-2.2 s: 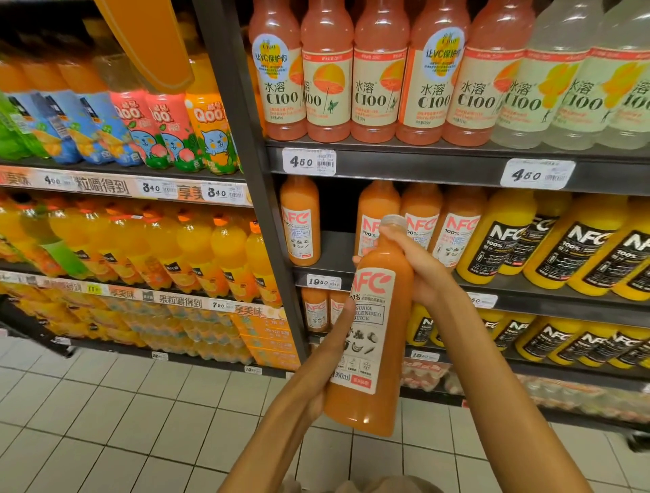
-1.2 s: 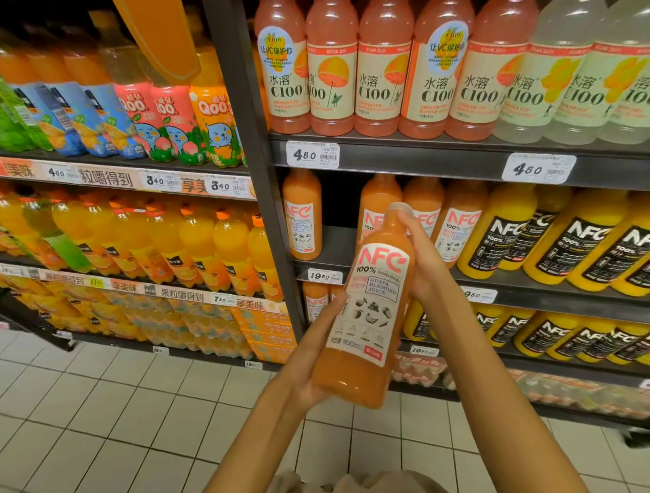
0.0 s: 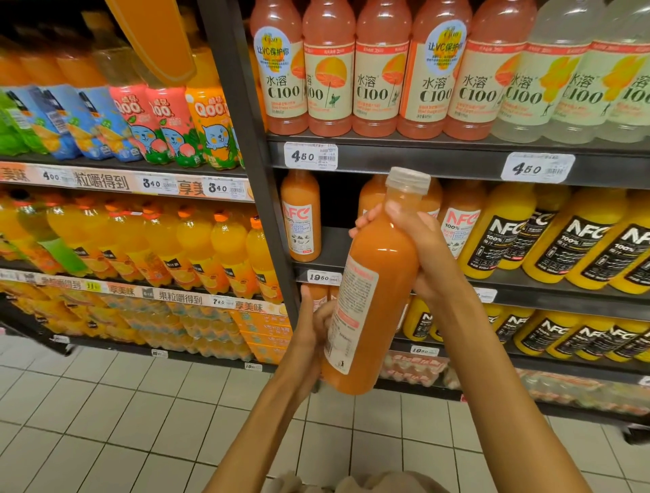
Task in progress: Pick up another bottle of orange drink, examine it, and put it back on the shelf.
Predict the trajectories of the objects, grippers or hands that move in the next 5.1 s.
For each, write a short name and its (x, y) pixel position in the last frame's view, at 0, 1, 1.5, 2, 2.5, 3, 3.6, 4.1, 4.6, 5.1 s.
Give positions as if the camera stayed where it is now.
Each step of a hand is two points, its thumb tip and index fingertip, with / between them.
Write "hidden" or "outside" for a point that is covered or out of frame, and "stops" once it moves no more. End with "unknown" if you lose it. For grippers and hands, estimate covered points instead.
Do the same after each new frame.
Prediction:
orange NFC juice bottle: (370, 293) (387, 270) (391, 287) (384, 294) (371, 296) (378, 311) (371, 317) (370, 322) (370, 331) (367, 307)
left hand: (312, 288)/(361, 294) (336, 279)/(370, 295) (354, 290)/(383, 296) (346, 271)/(387, 282) (336, 283)/(371, 288) (341, 290)/(378, 297) (350, 279)/(381, 289) (364, 297)/(381, 307) (353, 296)/(381, 313) (348, 302)/(368, 304)
right hand: (379, 207)/(366, 214) (390, 193)/(386, 187) (411, 166)/(394, 184) (393, 182)/(377, 189) (387, 193)/(372, 193) (395, 198)/(377, 209) (379, 212)/(360, 227) (373, 225)/(367, 240) (375, 283)/(369, 292) (391, 212)/(388, 224)

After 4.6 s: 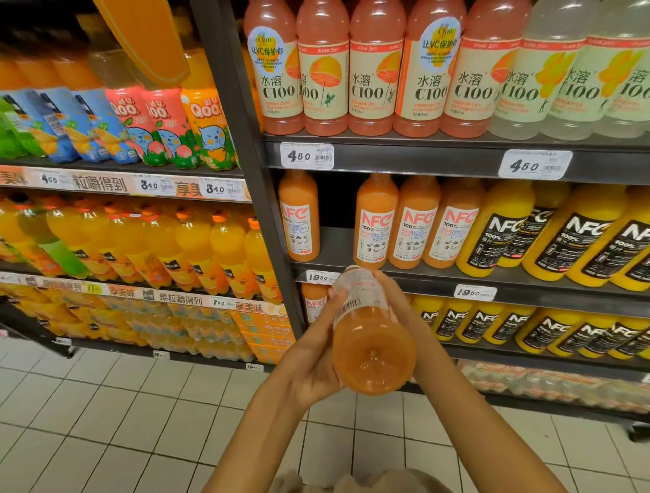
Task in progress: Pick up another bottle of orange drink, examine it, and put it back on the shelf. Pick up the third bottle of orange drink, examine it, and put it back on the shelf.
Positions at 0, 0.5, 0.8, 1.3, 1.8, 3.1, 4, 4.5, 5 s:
orange NFC juice bottle: (368, 330) (364, 307) (365, 309) (373, 261) (358, 271) (336, 242) (335, 226) (333, 227) (336, 217)
orange NFC juice bottle: (375, 220) (375, 220) (375, 220) (375, 220) (375, 220) (375, 220) (375, 220) (375, 220) (359, 157)
left hand: (350, 296)/(379, 312) (344, 302)/(365, 304) (341, 321)/(369, 313) (385, 322)/(349, 270) (375, 312)/(341, 258) (346, 275)/(327, 247) (338, 252)/(319, 248) (335, 241)/(332, 245) (356, 246)/(349, 240)
right hand: (373, 283)/(366, 292) (388, 211)/(385, 223) (405, 198)/(380, 203) (386, 190)/(374, 190) (339, 270)/(341, 221) (328, 187)/(338, 182) (331, 196)/(345, 190) unknown

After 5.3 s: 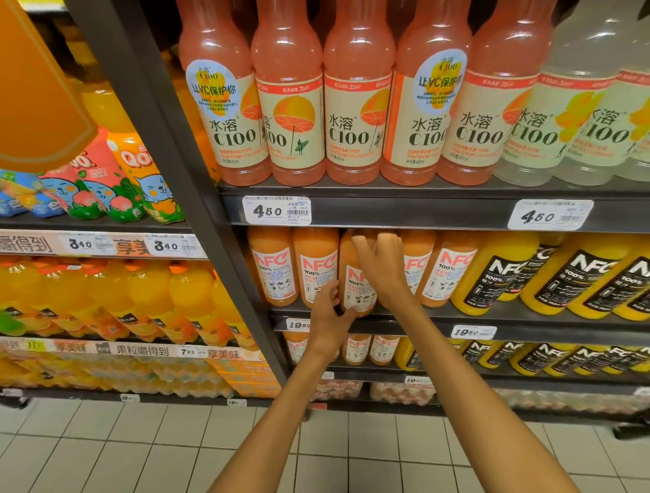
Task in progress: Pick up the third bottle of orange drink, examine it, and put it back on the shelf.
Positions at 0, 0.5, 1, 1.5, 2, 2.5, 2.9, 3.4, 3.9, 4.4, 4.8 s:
orange NFC juice bottle: (359, 274) (369, 297) (382, 361) (408, 412) (464, 457) (478, 460) (510, 486) outside (585, 480) outside (539, 436)
left hand: (354, 307)/(339, 280) (371, 328)/(345, 290) (387, 383)/(365, 347) (378, 398)/(391, 391) (427, 431)/(456, 426) (392, 400)/(427, 398) (399, 387)/(437, 390) (440, 389)/(450, 387) (395, 358)/(428, 375) (368, 326)/(430, 330) (400, 337)/(425, 349)
right hand: (355, 236)/(363, 253) (363, 232)/(374, 231) (390, 248)/(381, 250) (413, 276)/(403, 285) (468, 291)/(423, 300) (468, 280)/(438, 288) (528, 286)/(473, 317) (597, 283)/(491, 272) (617, 309)/(514, 288) (636, 488)/(528, 331) (521, 320)/(477, 286)

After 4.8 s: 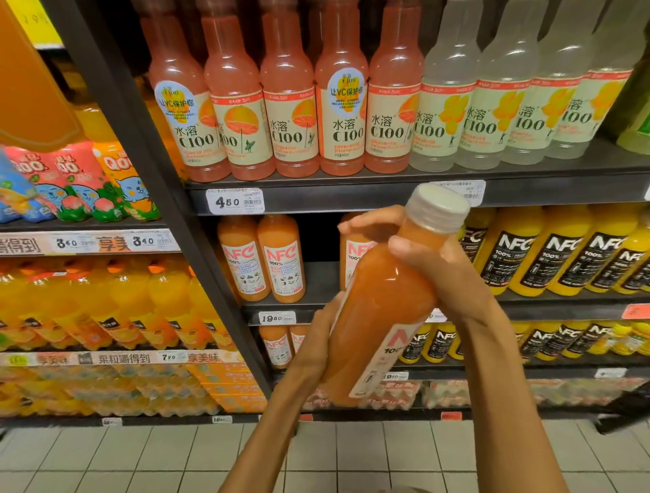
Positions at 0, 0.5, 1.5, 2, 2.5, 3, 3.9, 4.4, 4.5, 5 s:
orange NFC juice bottle: (384, 305) (383, 325) (375, 361) (384, 357) (390, 328) (402, 328) (397, 321) (387, 329) (388, 324) (377, 327)
left hand: (339, 298)/(360, 307) (382, 316)/(388, 312) (362, 348)/(382, 354) (378, 361)/(383, 347) (387, 358)/(374, 321) (369, 338)/(385, 344) (342, 318)/(375, 321) (356, 330)/(389, 346) (346, 316)/(381, 328) (339, 315)/(382, 324)
right hand: (380, 237)/(355, 220) (404, 217)/(396, 233) (388, 272)/(372, 283) (416, 250)/(388, 260) (402, 248)/(387, 247) (404, 292)/(389, 266) (424, 234)/(405, 236) (428, 233)/(390, 238) (415, 229)/(388, 237) (398, 221)/(367, 228)

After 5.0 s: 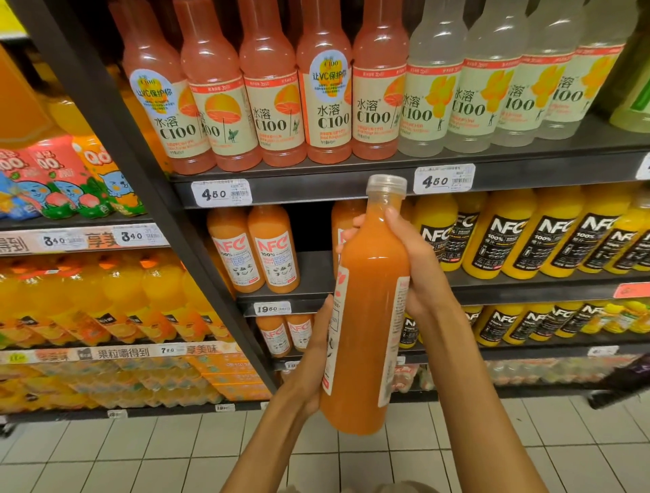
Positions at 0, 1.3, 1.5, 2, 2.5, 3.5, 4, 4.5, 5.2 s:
orange NFC juice bottle: (367, 315) (355, 303) (358, 298) (366, 295) (356, 289) (379, 282) (367, 295) (365, 313) (369, 334)
left hand: (329, 305)/(373, 312) (317, 280)/(359, 293) (330, 297)/(370, 301) (322, 297)/(349, 305) (317, 290)/(356, 300) (311, 290)/(342, 288) (322, 313)/(359, 310) (319, 314)/(361, 312) (340, 323)/(372, 325)
right hand: (385, 208)/(354, 217) (367, 186)/(343, 202) (377, 173)/(343, 190) (380, 198)/(357, 198) (368, 194)/(356, 198) (392, 222)/(347, 213) (367, 180)/(334, 198) (383, 188)/(362, 204) (366, 246)/(361, 257)

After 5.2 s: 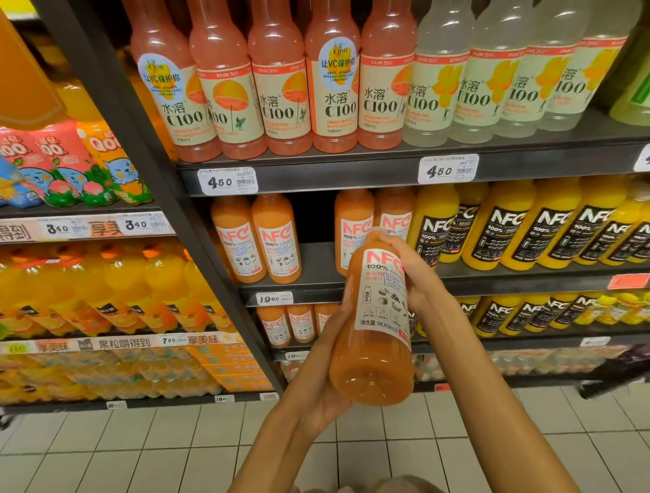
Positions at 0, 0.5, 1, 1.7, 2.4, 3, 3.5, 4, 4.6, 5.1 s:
orange NFC juice bottle: (374, 320) (370, 307) (374, 291) (386, 286) (380, 294) (341, 311) (316, 261) (313, 244) (319, 243) (315, 239)
left hand: (348, 308)/(377, 311) (333, 303)/(368, 309) (337, 290)/(374, 295) (348, 280)/(384, 290) (358, 333)/(373, 303) (356, 327)/(339, 311) (329, 280)/(312, 262) (331, 261)/(304, 248) (329, 276)/(305, 270) (326, 265)/(310, 267)
right hand: (371, 235)/(365, 246) (368, 232)/(366, 220) (392, 215)/(368, 190) (412, 188)/(383, 177) (404, 210)/(366, 194) (323, 259)/(335, 252) (301, 221)/(314, 208) (297, 223)/(304, 200) (308, 225)/(324, 191) (309, 218)/(328, 216)

